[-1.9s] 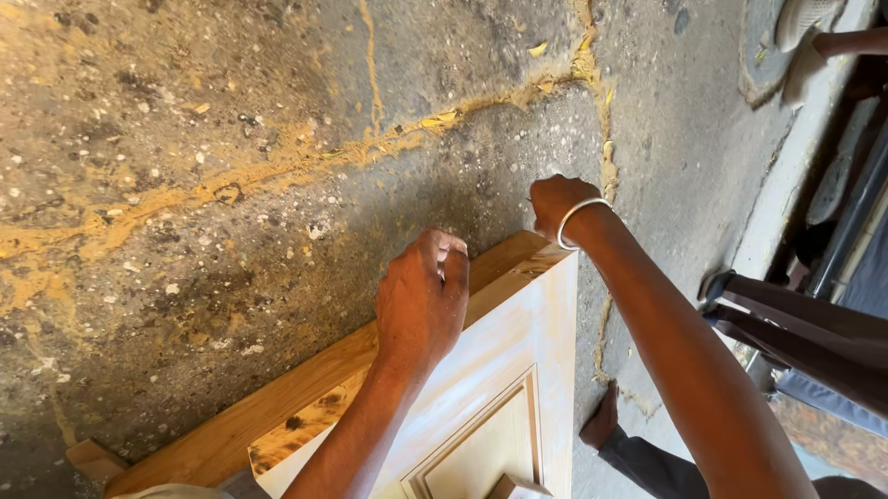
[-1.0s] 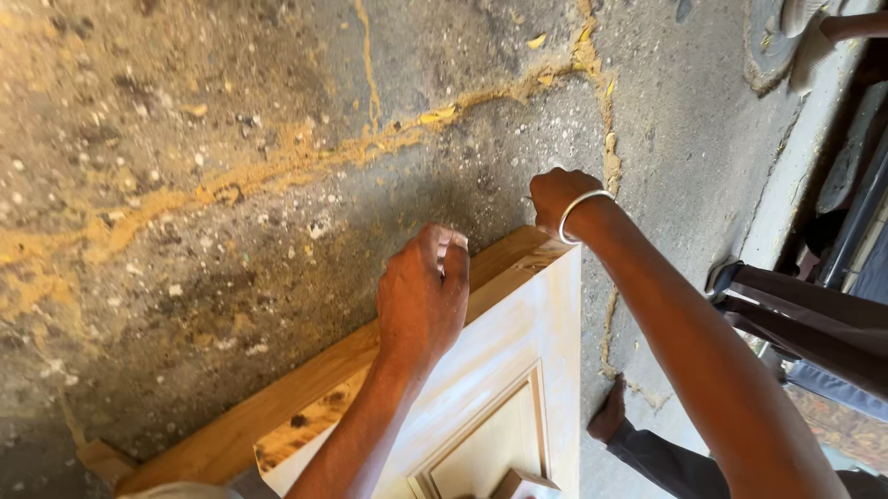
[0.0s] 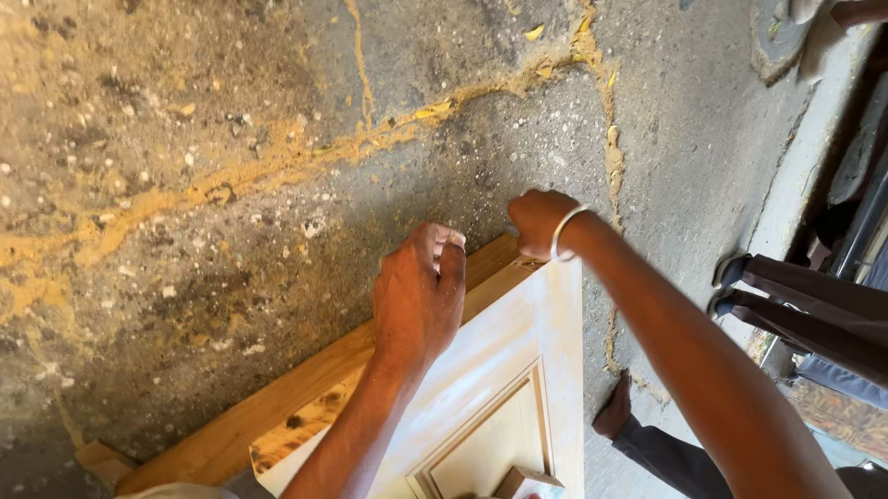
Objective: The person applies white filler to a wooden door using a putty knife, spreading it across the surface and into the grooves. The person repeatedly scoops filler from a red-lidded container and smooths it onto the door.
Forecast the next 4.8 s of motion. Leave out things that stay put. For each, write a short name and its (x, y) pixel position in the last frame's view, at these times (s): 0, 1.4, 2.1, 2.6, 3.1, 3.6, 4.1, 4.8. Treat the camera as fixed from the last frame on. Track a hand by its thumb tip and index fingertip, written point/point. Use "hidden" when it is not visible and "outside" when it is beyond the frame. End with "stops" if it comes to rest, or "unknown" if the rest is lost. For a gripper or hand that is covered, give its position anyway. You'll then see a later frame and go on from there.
metal putty knife: hidden (604, 224) (550, 222) (545, 203) (540, 184) (531, 245) (550, 390) outside
left hand: (449, 245)/(452, 244) (452, 245)/(454, 246) (452, 244)/(455, 244) (450, 242)/(453, 241) (451, 242)/(452, 243) (454, 234)/(460, 237) (453, 200)/(465, 207) (493, 211)/(477, 225)
right hand: (532, 234)/(534, 231) (612, 218)/(609, 213) (574, 230)/(569, 229) (553, 230)/(552, 224) (557, 207)/(558, 202) (542, 229)/(549, 232) (562, 392)/(547, 379) outside

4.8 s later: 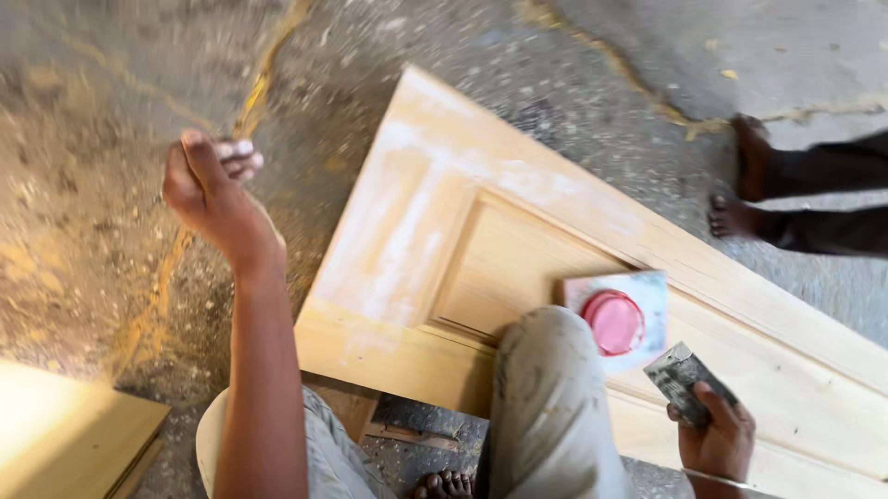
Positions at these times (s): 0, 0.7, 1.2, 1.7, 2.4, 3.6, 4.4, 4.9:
metal putty knife: (688, 383) (657, 350) (651, 328) (672, 319) (667, 368) (635, 366) hidden hidden
left hand: (192, 137)/(231, 149) (478, 271)/(463, 232) (493, 287)/(502, 233) (470, 305)/(476, 241) (540, 313)/(524, 235) (379, 396)/(464, 257) (523, 310)/(526, 243) (532, 298)/(522, 228)
right hand: (707, 396)/(698, 390) (663, 356)/(646, 357) (658, 334)/(644, 345) (676, 328)/(663, 336) (670, 378)/(659, 383) (654, 368)/(643, 372) (586, 363)/(580, 351) (592, 345)/(575, 341)

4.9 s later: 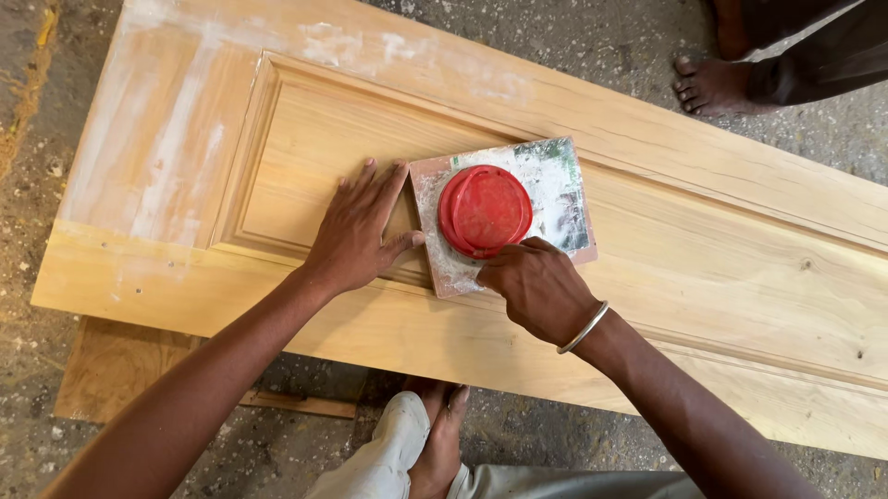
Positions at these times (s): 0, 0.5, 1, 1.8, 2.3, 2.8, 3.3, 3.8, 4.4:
metal putty knife: hidden (581, 322) (558, 328) (533, 315) (567, 314) (521, 330) (524, 342) (520, 327) (574, 238)
left hand: (424, 236)/(398, 160) (427, 230)/(398, 156) (439, 227)/(407, 156) (444, 230)/(414, 163) (438, 234)/(408, 167) (437, 231)/(408, 164) (437, 239)/(406, 174) (435, 237)/(407, 172) (429, 236)/(401, 169)
right hand: (512, 283)/(490, 280) (576, 325)/(565, 305) (570, 335)/(560, 324) (559, 323)/(538, 310) (576, 324)/(572, 316) (530, 328)/(521, 315) (528, 357)/(521, 343) (526, 334)/(519, 330) (592, 253)/(574, 232)

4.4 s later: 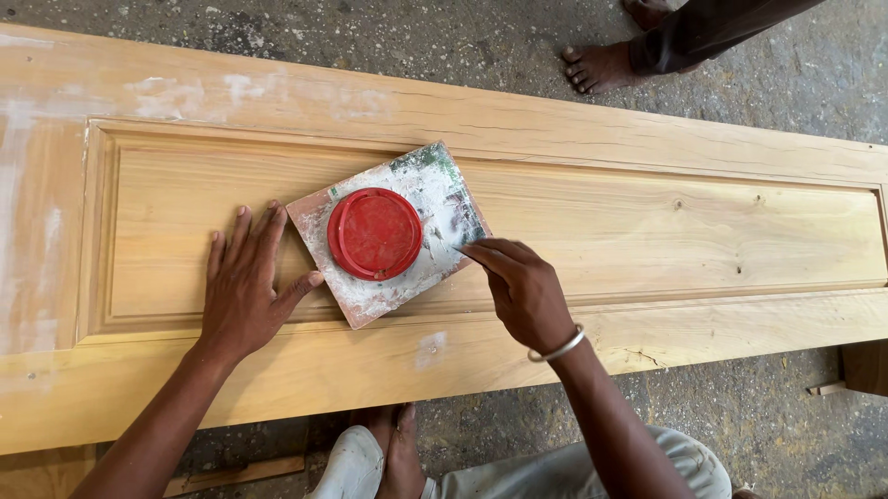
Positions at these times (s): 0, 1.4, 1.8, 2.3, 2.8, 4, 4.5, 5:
metal putty knife: (469, 254) (526, 377) (559, 346) (569, 354) (564, 358) (508, 378) (541, 383) (567, 367)
left hand: (319, 276)/(275, 207) (339, 283)/(293, 224) (342, 277)/(297, 218) (445, 437)/(439, 393) (451, 468)/(447, 412) (319, 267)/(308, 287) (328, 288)/(318, 306) (328, 281)/(315, 301)
right hand: (489, 266)/(468, 248) (523, 392)/(521, 361) (563, 353)/(561, 342) (569, 359)/(567, 343) (561, 363)/(560, 347) (520, 375)/(507, 376) (558, 384)/(536, 370) (570, 368)/(560, 370)

